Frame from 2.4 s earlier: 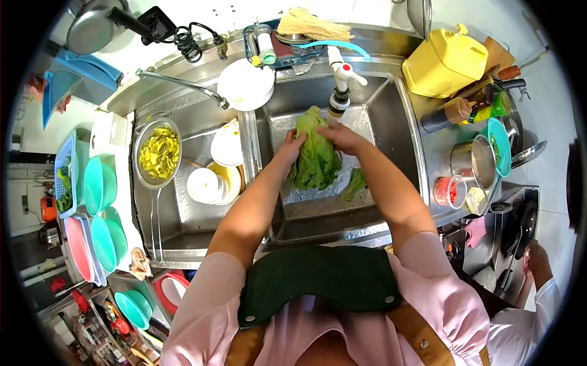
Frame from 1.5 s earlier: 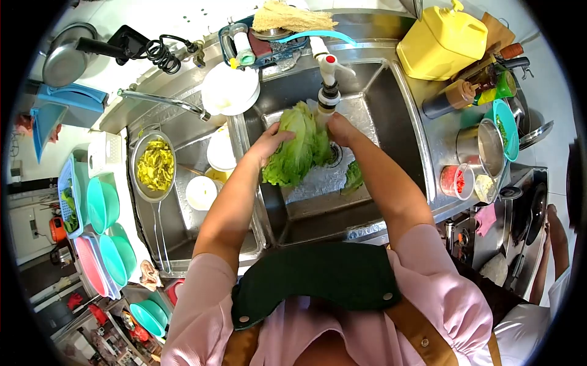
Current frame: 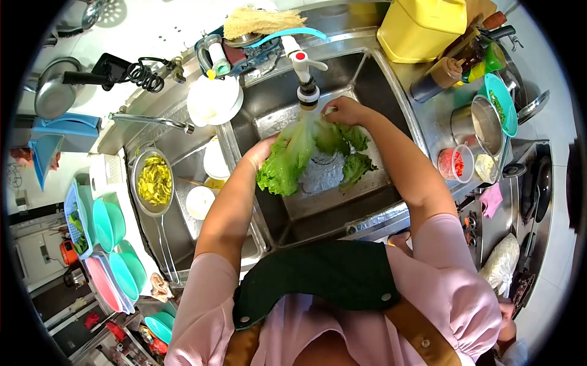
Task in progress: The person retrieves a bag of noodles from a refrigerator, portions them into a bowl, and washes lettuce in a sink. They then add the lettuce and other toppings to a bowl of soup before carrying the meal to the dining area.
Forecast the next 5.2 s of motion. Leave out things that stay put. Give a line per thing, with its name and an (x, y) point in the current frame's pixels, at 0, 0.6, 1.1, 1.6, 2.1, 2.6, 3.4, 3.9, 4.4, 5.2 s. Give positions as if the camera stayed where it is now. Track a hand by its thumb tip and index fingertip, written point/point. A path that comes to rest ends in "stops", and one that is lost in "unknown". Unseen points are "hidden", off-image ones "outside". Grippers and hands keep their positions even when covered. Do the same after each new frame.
head of green lettuce: (295, 154) (287, 154) (297, 143) (303, 146) (279, 155) (264, 188) (257, 183) (300, 147) (307, 155) (301, 150)
left hand: (285, 138)/(294, 139) (280, 132)/(291, 135) (303, 134)/(291, 115) (289, 121)/(295, 116) (291, 143)/(287, 129) (249, 174)/(267, 165) (238, 177)/(253, 165) (281, 131)/(282, 125) (295, 141)/(294, 134) (286, 138)/(281, 127)
right hand: (326, 123)/(322, 116) (317, 122)/(315, 118) (304, 127)/(304, 114) (304, 116)/(309, 110) (316, 130)/(312, 120) (341, 171)/(341, 165) (295, 130)/(294, 116) (292, 131)/(291, 120) (317, 136)/(318, 129) (307, 132)/(301, 121)

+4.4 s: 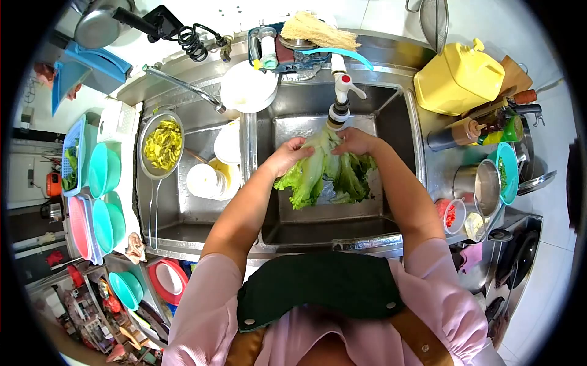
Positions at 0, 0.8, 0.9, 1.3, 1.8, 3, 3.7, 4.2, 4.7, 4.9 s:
head of green lettuce: (319, 167) (314, 161) (314, 161) (319, 156) (318, 154) (326, 154) (328, 164) (331, 165) (329, 169) (324, 171)
left hand: (312, 151)/(312, 144) (305, 146)/(303, 134) (304, 147)/(305, 138) (303, 130)/(306, 129) (307, 144)/(305, 135) (314, 140)/(317, 132) (317, 156)/(319, 149) (317, 152)/(319, 142) (316, 152)/(302, 142) (320, 152)/(315, 147)
right hand: (334, 153)/(336, 147) (325, 147)/(322, 135) (328, 146)/(324, 135) (327, 139)/(321, 131) (333, 140)/(329, 130) (329, 136)/(324, 130) (333, 160)/(329, 144) (329, 155)/(323, 144) (332, 154)/(331, 145) (327, 151)/(326, 146)

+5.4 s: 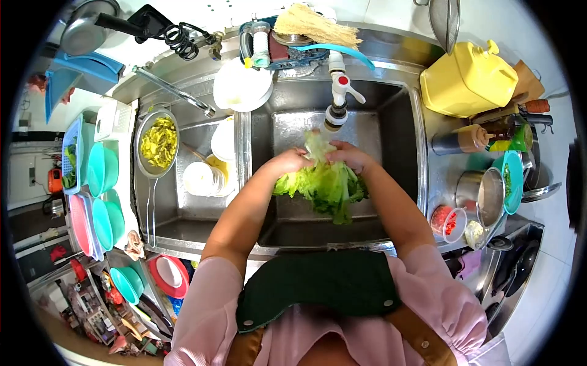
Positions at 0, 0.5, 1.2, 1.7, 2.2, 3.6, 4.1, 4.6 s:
head of green lettuce: (323, 178) (321, 188) (318, 149) (310, 144) (330, 156) (75, 213) (85, 199) (70, 212)
left hand: (314, 162)/(309, 156) (305, 180)/(300, 181) (331, 140)/(313, 113) (303, 120)/(303, 113) (346, 142)/(329, 125) (66, 246)/(65, 234) (78, 224)/(83, 214) (69, 228)/(68, 225)
right hand: (326, 156)/(320, 149) (338, 182)/(345, 174) (315, 118)/(312, 110) (328, 141)/(326, 133) (359, 180)/(357, 174) (249, 238)/(261, 224) (287, 244)/(296, 226) (335, 240)/(342, 227)

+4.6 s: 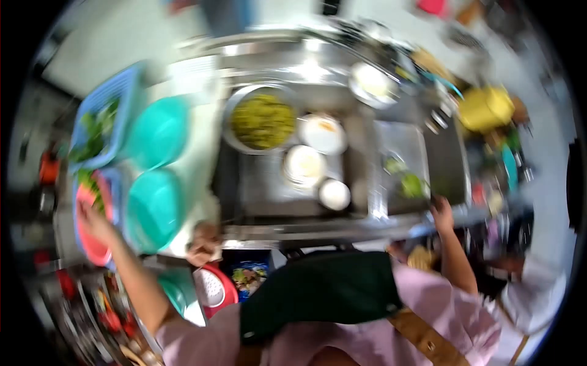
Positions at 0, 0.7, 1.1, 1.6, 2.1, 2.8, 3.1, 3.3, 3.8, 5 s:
head of green lettuce: (90, 188) (136, 156) stops
loose dark green lettuce leaf: (412, 186) (392, 188) (393, 185) (396, 189) (396, 198) (411, 196) (381, 185) (384, 179) (386, 177) (260, 301)
metal sink drain strainer: (393, 165) (393, 165) (393, 165) (393, 165) (393, 165) (393, 165) (393, 165) (393, 165) (392, 164) (240, 316)
left hand: (92, 206)/(89, 203) (371, 207)/(372, 207) (368, 216)/(368, 215) (368, 214)/(367, 212) (369, 216)/(367, 213) (367, 213)/(364, 213) (366, 212)/(363, 212) (365, 212)/(362, 212) (366, 212)/(362, 213) (251, 314)/(235, 315)
right hand: (433, 208)/(438, 197) (397, 179)/(400, 175) (390, 174)/(392, 166) (397, 182)/(395, 176) (399, 190)/(399, 187) (415, 189)/(418, 190) (387, 180)/(389, 175) (390, 180)/(390, 174) (388, 174)/(390, 169) (252, 298)/(251, 293)

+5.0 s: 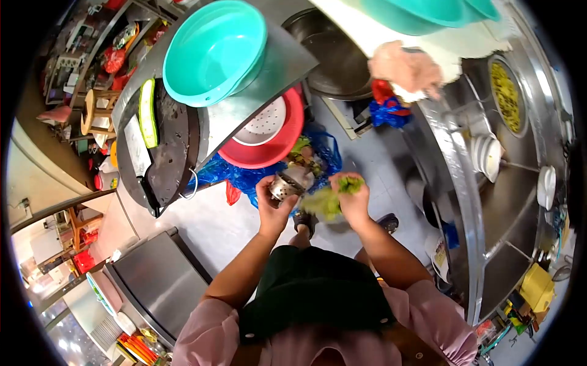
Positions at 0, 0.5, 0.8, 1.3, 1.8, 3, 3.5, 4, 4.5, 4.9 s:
loose dark green lettuce leaf: (330, 199) (304, 154) (304, 154) (304, 154) (304, 154) hidden hidden hidden hidden hidden
metal sink drain strainer: (285, 187) (288, 175) (298, 167) (398, 216) (487, 247) hidden hidden hidden hidden hidden
left hand: (300, 201)/(280, 178) (295, 186)/(285, 167) (305, 178)/(308, 163) (390, 230)/(401, 201) (502, 263)/(518, 249) outside outside outside outside outside
right hand: (330, 186)/(337, 179) (324, 162)/(322, 157) (345, 173)/(346, 163) (415, 220)/(416, 206) (492, 250)/(491, 250) (231, 356)/(229, 353) outside (167, 362)/(169, 364) stops

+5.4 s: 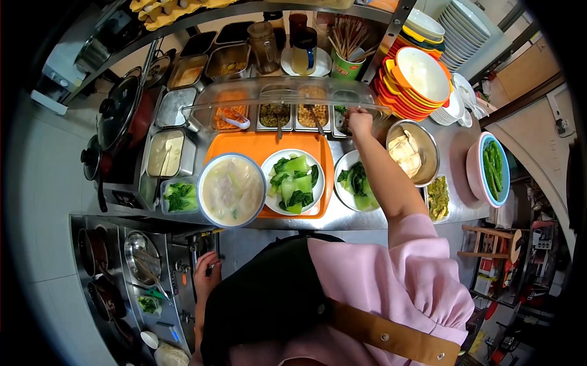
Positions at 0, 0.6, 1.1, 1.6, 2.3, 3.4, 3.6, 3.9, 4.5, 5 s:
metal serving spoon: (349, 116) (355, 115) (347, 115) (350, 128) (237, 196) (345, 117) (349, 121) (313, 152) (248, 174) (346, 119)
left hand: (218, 264)/(215, 256) (211, 269)/(209, 261) (212, 274)/(209, 266) (209, 269)/(205, 261) (205, 277)/(201, 269) (209, 270)/(205, 263) (208, 269)/(203, 261) (207, 270)/(202, 262) (209, 272)/(204, 265) (209, 259)/(205, 251)
right hand: (351, 111)/(348, 110) (355, 120)/(357, 120) (345, 113)/(345, 113) (362, 139)/(359, 135) (274, 208)/(263, 205) (347, 114)/(344, 112) (361, 125)/(357, 122) (342, 170)/(336, 168) (283, 194)/(275, 191) (349, 123)/(351, 116)

